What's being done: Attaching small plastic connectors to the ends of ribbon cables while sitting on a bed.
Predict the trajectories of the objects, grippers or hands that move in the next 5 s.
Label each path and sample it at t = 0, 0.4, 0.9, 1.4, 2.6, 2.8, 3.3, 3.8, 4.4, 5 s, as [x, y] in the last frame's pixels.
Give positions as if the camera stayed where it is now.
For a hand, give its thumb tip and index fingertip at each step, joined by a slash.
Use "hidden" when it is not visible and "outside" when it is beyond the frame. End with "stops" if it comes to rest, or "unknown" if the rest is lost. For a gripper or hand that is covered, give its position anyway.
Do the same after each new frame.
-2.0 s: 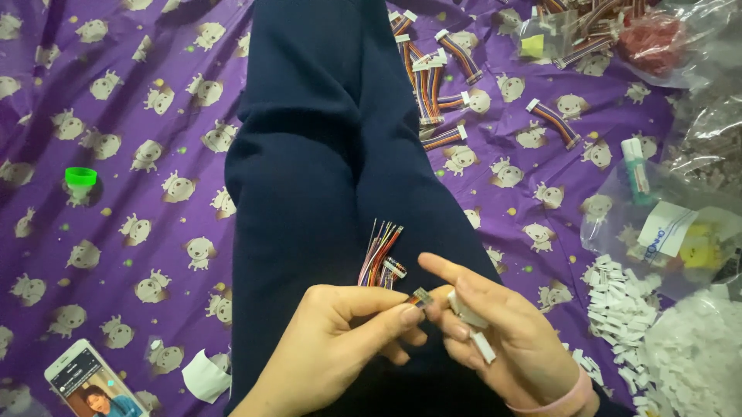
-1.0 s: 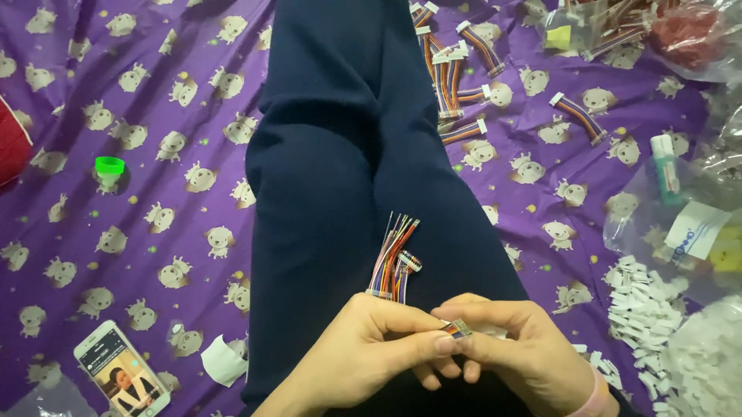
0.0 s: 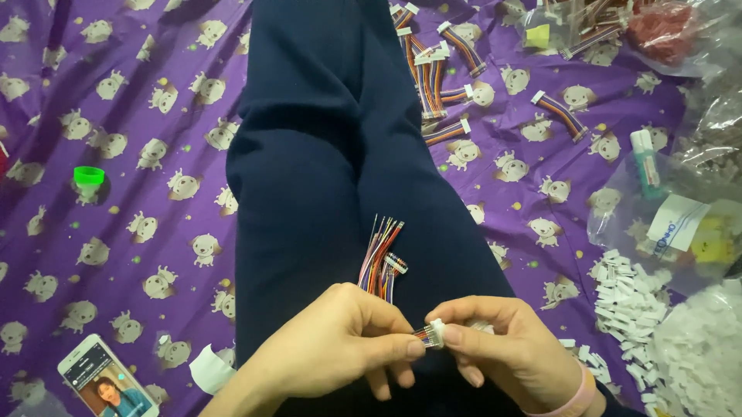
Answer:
multicolored ribbon cable: [423, 337] [424, 338] [423, 336] [421, 330] [416, 328] [418, 323] [417, 322] [415, 324] [417, 318] [418, 314]
small white plastic connector: [437, 332] [437, 333] [439, 332] [434, 330] [428, 322] [430, 321] [428, 318] [424, 321] [430, 315] [431, 314]
left hand: [425, 348]/[416, 372] [427, 353]/[416, 371] [425, 345]/[416, 364] [425, 336]/[409, 369] [411, 341]/[393, 374] [418, 331]/[396, 354] [394, 323]/[388, 343] [408, 317]/[381, 349] [416, 318]/[399, 327] [409, 316]/[412, 309]
right hand: [441, 333]/[427, 327] [442, 334]/[429, 326] [442, 334]/[431, 327] [440, 331]/[434, 326] [430, 325]/[423, 319] [432, 324]/[424, 317] [425, 325]/[419, 319] [423, 325]/[419, 323] [432, 315]/[425, 308] [435, 314]/[427, 307]

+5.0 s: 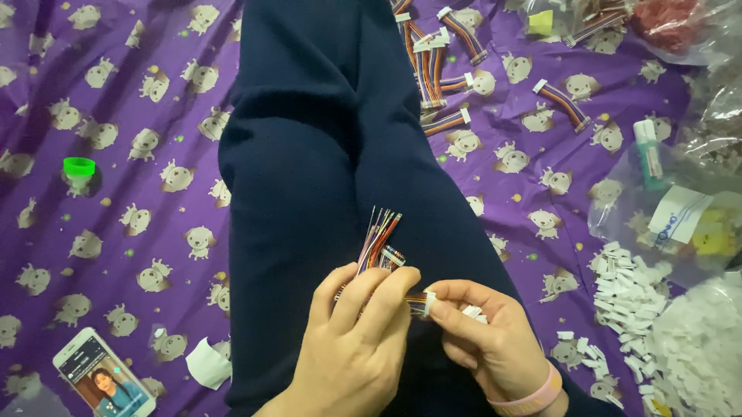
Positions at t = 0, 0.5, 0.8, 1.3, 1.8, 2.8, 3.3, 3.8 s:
multicolored ribbon cable: [415, 303] [421, 302] [483, 130] [465, 129] stops
multicolored ribbon cable: [377, 241] [377, 241] [377, 241] [396, 252] [409, 281] [408, 275] [401, 283] [432, 315]
small white plastic connector: [429, 303] [429, 299] [507, 154] [438, 138] stops
left hand: [406, 306]/[409, 299] [413, 307]/[425, 292] [356, 255]/[346, 254] [390, 280]/[377, 292] [432, 319]/[434, 307] [443, 310]/[459, 293] [427, 294]/[450, 301] [455, 317]/[451, 356]
right hand: [432, 304]/[424, 297] [431, 303]/[425, 296] [544, 177]/[515, 159] [378, 328]/[368, 314] [446, 331]/[408, 341] [435, 329]/[452, 361] [428, 340]/[443, 370] [443, 310]/[427, 286]

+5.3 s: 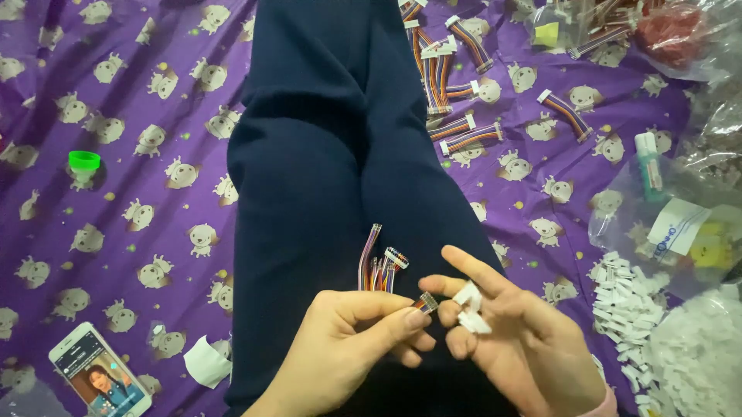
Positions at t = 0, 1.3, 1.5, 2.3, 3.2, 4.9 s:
white smartphone: [99, 373] [99, 373] [99, 373] [99, 373] [92, 369] [123, 128]
multicolored ribbon cable: [422, 306] [439, 338] [442, 342] [434, 352] hidden hidden
handful of white plastic connectors: [471, 310] [487, 337] [490, 341] [481, 337] hidden hidden
small white plastic connector: hidden [446, 332] [446, 334] [448, 343] [452, 311] hidden
left hand: [424, 314]/[437, 327] [439, 350]/[456, 354] [441, 352]/[454, 363] [433, 362]/[436, 379] [127, 392]/[126, 386] [141, 199]/[160, 211]
right hand: [488, 302]/[443, 254] [457, 322]/[437, 320] [448, 352]/[429, 336] [450, 350]/[438, 339] [457, 313]/[448, 305] unknown

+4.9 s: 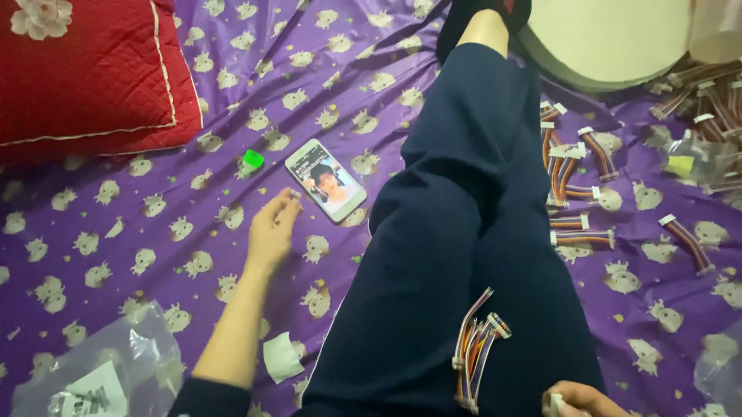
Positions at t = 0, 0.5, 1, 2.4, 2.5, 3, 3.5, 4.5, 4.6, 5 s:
multicolored ribbon cable: hidden hidden [451, 317] [514, 392] [511, 393] [513, 397] [515, 397] [506, 390] [504, 391] [515, 384]
small white plastic connector: hidden hidden [506, 378] hidden hidden [526, 391] [525, 392] [517, 393] [516, 396] [522, 385]
left hand: [299, 203]/[305, 216] [337, 221]/[344, 218] [443, 323]/[452, 334] [524, 400]/outside [521, 402]/outside [524, 406]/outside [530, 404]/outside [518, 394]/[508, 411] [518, 400]/[506, 414] [532, 392]/[516, 413]

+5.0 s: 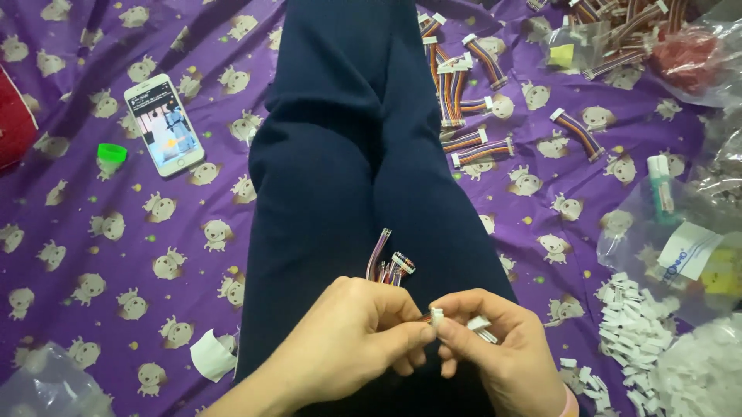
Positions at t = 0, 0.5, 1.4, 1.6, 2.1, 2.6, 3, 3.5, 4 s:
multicolored ribbon cable: [425, 321] [415, 326] [408, 323] [424, 319] [410, 324] [409, 315] [418, 303] [417, 190] [417, 190]
multicolored ribbon cable: [376, 256] [376, 256] [376, 256] [376, 256] [376, 256] [376, 256] [376, 256] [376, 240] [404, 261]
handful of white plastic connectors: [481, 329] [477, 329] [473, 321] [479, 319] [467, 332] [466, 327] [481, 310] hidden hidden
small white plastic connector: [437, 319] [433, 323] [433, 318] [440, 317] [423, 322] [422, 315] [440, 302] [420, 228] [420, 228]
left hand: [433, 328]/[419, 353] [424, 333]/[399, 365] [414, 305]/[406, 342] [421, 320]/[409, 354] [410, 323]/[373, 341] [407, 317]/[393, 335] [403, 290]/[405, 282] [379, 251]/[363, 272] [417, 298]/[415, 300]
right hand: [435, 325]/[431, 315] [432, 326]/[428, 318] [435, 322]/[426, 311] [441, 320]/[432, 309] [422, 329]/[418, 321] [425, 320]/[419, 307] [450, 308]/[444, 289] [464, 271]/[452, 242] [432, 315]/[410, 314]

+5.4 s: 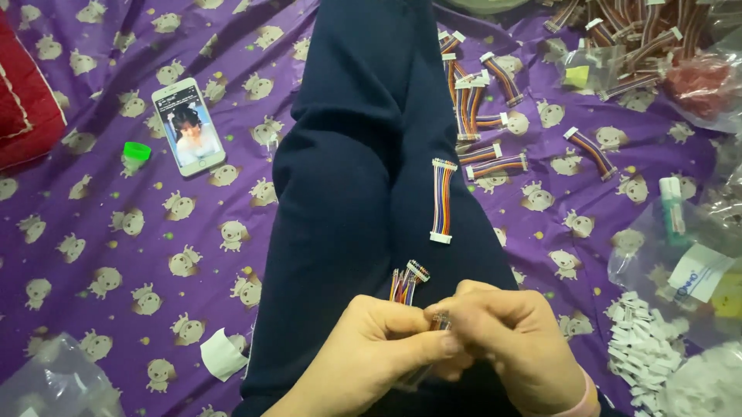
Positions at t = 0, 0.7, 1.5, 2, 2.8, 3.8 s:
multicolored ribbon cable: [429, 342] [433, 327] [441, 341] [442, 371] [444, 366] [437, 374]
handful of white plastic connectors: hidden hidden [478, 324] [470, 329] hidden [476, 348]
small white plastic connector: hidden hidden hidden [453, 334] [465, 362] [453, 361]
left hand: [463, 338]/[463, 364] [461, 340]/[450, 374] [441, 350]/[446, 369] [446, 381]/[428, 403] [447, 375]/[444, 394] [435, 386]/[432, 396]
right hand: [447, 310]/[429, 323] [446, 320]/[437, 330] [456, 326]/[442, 310] [456, 345]/[444, 332] [445, 370]/[425, 362] [454, 360]/[442, 351]

